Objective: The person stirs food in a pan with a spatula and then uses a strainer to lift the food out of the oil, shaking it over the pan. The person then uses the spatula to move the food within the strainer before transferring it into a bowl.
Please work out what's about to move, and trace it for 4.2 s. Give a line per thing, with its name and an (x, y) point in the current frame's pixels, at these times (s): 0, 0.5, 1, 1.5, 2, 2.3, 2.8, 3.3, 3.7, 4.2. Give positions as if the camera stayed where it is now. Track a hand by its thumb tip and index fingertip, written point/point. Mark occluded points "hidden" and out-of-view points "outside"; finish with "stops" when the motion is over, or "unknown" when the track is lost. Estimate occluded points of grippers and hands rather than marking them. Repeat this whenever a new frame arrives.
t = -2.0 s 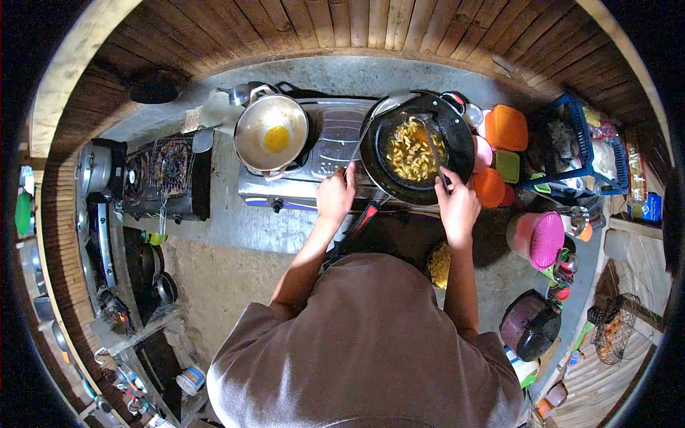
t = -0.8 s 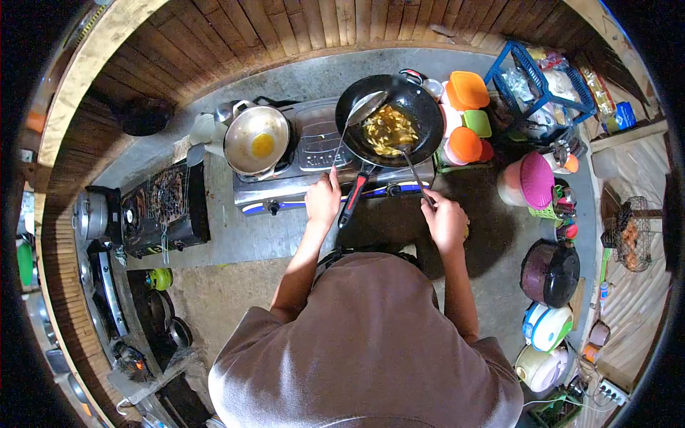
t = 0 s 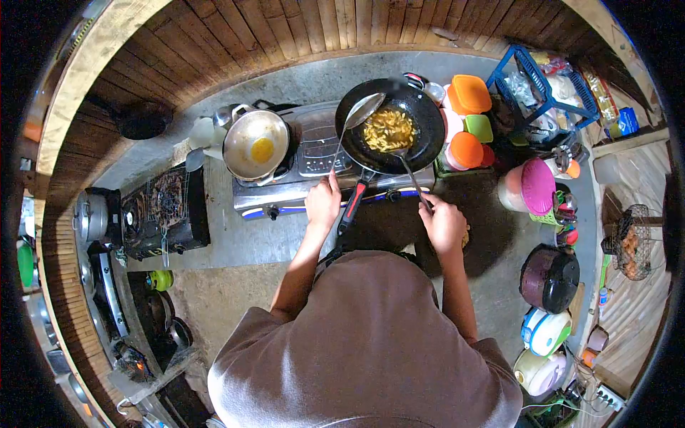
metal spatula: (408, 169) (406, 137) (400, 116) (398, 120) (398, 152) (405, 168) (437, 150) (440, 131) (433, 130) (426, 120)
wire mesh strainer: (361, 112) (357, 104) (355, 97) (355, 98) (361, 112) (361, 117) (361, 110) stops
left hand: (333, 171)/(330, 184) (333, 159)/(328, 175) (334, 152)/(332, 169) (334, 153)/(332, 170) (334, 168)/(330, 183) (333, 172)/(328, 191) (333, 154)/(325, 170) (334, 146)/(327, 159) (334, 141)/(330, 156) (334, 147)/(329, 162)
right hand: (423, 203)/(426, 194) (418, 165)/(421, 157) (414, 138)/(416, 131) (410, 144)/(413, 137) (412, 183)/(413, 174) (418, 206)/(422, 194) (454, 191)/(460, 189) (457, 146)/(461, 133) (456, 108)/(460, 105) (452, 88)/(456, 89)

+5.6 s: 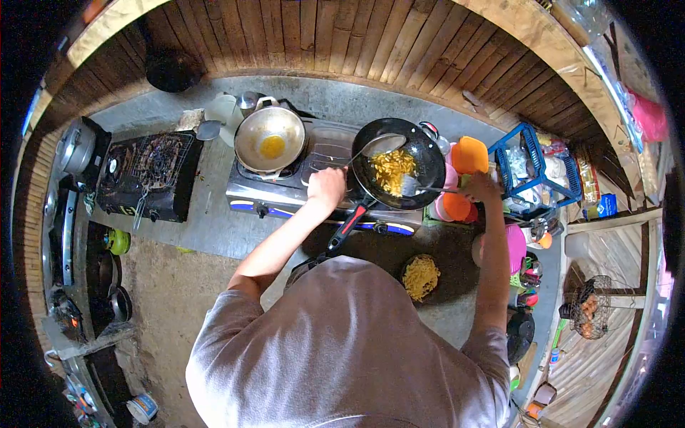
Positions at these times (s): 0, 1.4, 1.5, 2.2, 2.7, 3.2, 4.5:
metal spatula: (423, 187) (430, 190) (427, 188) (412, 171) (431, 160) (426, 168) (432, 187)
wire mesh strainer: (381, 146) (388, 134) (388, 129) (377, 121) (386, 136) (389, 149) (384, 126)
left hand: (346, 168)/(334, 180) (341, 154)/(338, 172) (341, 150)/(339, 169) (331, 145)/(329, 164) (349, 160)/(346, 178) (348, 176)/(346, 192) (344, 156)/(342, 173)
right hand: (461, 192)/(471, 192) (462, 187)/(472, 180) (456, 195)/(470, 189) (431, 182)/(434, 186) (458, 179)/(466, 181) (442, 194)/(445, 192) (467, 172)/(471, 174)

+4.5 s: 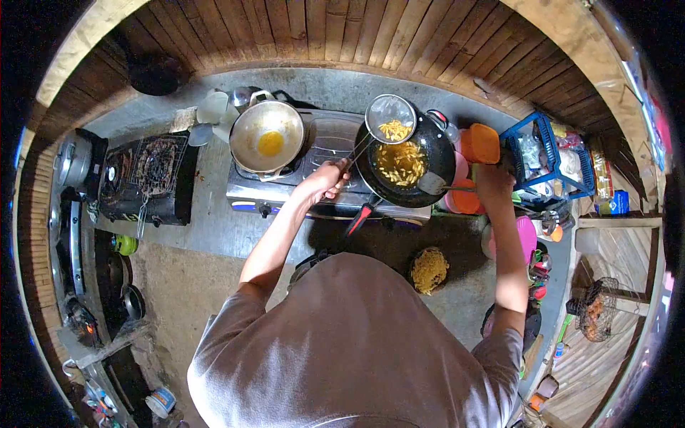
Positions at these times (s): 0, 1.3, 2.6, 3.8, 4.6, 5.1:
metal spatula: (441, 186) (429, 163) (448, 173) (435, 186) (423, 163) (442, 154)
wire mesh strainer: (389, 121) (380, 114) (401, 151) (400, 123) (390, 114) (386, 137)
left hand: (346, 156)/(345, 175) (339, 151)/(334, 174) (362, 183)/(361, 199) (350, 157)/(350, 173) (343, 149)/(342, 169) (348, 170)/(347, 186)
right hand: (479, 171)/(483, 172) (452, 177)/(459, 181) (467, 213)/(469, 205) (468, 191)/(473, 192) (446, 176)/(448, 179) (476, 176)/(484, 179)

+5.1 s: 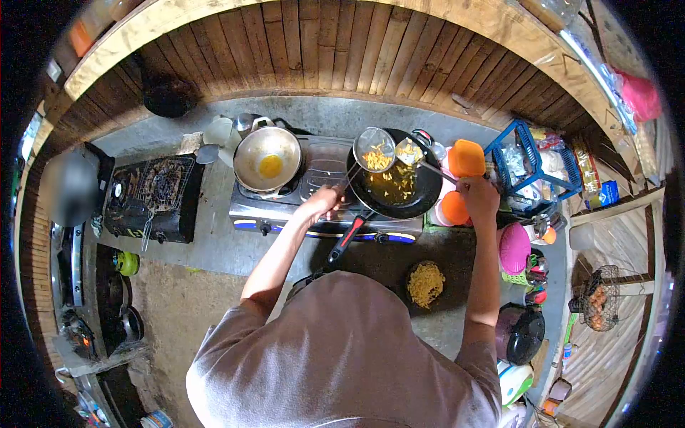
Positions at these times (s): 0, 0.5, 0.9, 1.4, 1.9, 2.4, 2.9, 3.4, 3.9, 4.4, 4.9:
metal spatula: (425, 164) (434, 167) (440, 171) (424, 201) (410, 196) (403, 181) (412, 170) (427, 177) (444, 172) (426, 193) (400, 195)
wire mesh strainer: (372, 152) (392, 167) (383, 159) (386, 143) (377, 134) (374, 131) (361, 139) (387, 169) (381, 160) (383, 146) (376, 141)
left hand: (340, 183)/(340, 198) (355, 197)/(356, 208) (347, 188)/(346, 200) (345, 171)/(345, 184) (338, 166)/(338, 180) (334, 163)/(334, 177) (329, 172)/(329, 189) (353, 197)/(353, 208) (344, 189)/(345, 200) (342, 174)/(341, 188) (337, 169)/(338, 184)
right hand: (458, 180)/(465, 183) (460, 192)/(458, 185) (473, 207)/(476, 202) (461, 190)/(468, 186) (434, 213)/(442, 213) (426, 194)/(431, 197) (442, 188)/(446, 189) (452, 196)/(455, 189) (478, 197)/(484, 196) (464, 187)/(472, 187) (433, 207)/(438, 208)

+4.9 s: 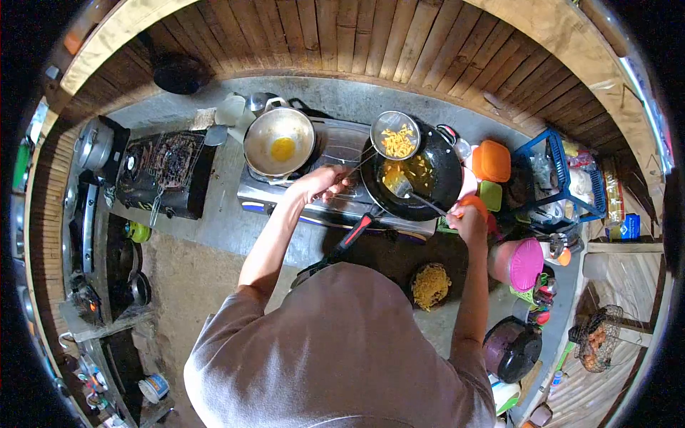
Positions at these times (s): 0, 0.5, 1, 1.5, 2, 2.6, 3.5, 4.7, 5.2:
metal spatula: (414, 196) (412, 175) (444, 167) (444, 169) (433, 205) (429, 200) (434, 162) (447, 194) (416, 196)
wire mesh strainer: (393, 138) (391, 129) (383, 139) (392, 168) (388, 144) (389, 144) (378, 138) (389, 143) (384, 143)
left hand: (347, 165)/(346, 182) (347, 159)/(345, 174) (344, 171)/(342, 188) (353, 198)/(354, 212) (344, 179)/(347, 194) stops
right hand: (448, 214)/(453, 215) (443, 196)/(446, 198) (479, 201)/(486, 202) (470, 210)/(477, 211) (471, 207)/(479, 206) (450, 217)/(451, 222) (461, 187)/(471, 189) (479, 210)/(480, 213) (441, 228)/(446, 231)

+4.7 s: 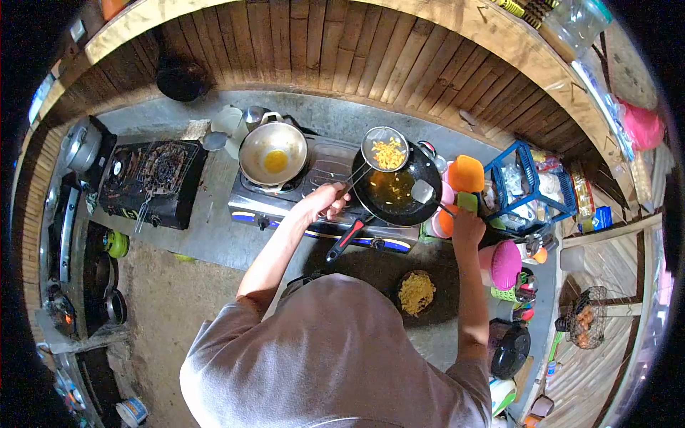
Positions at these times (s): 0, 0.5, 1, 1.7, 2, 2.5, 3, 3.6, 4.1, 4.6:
metal spatula: (431, 199) (403, 202) (385, 199) (422, 190) (423, 195) (424, 205) (433, 194) (428, 183) (415, 183) (400, 195)
wire mesh strainer: (383, 151) (378, 151) (374, 151) (389, 171) (389, 170) (396, 174) (399, 153) (395, 148) (389, 143) (377, 149)
left hand: (342, 182)/(346, 196) (339, 181)/(342, 195) (336, 181)/(338, 195) (350, 198)/(351, 209) (349, 199)/(352, 209) (359, 203)/(354, 213) (355, 182)/(352, 195) (352, 173)/(349, 188) (349, 171)/(347, 186) (340, 176)/(339, 192)
right hand: (461, 210)/(462, 213) (427, 230)/(432, 232) (415, 221)/(421, 226) (437, 215)/(444, 212) (437, 230)/(443, 223) (428, 241)/(429, 239) (443, 226)/(446, 226) (444, 216)/(445, 216) (423, 214)/(423, 220) (419, 223)/(420, 225)

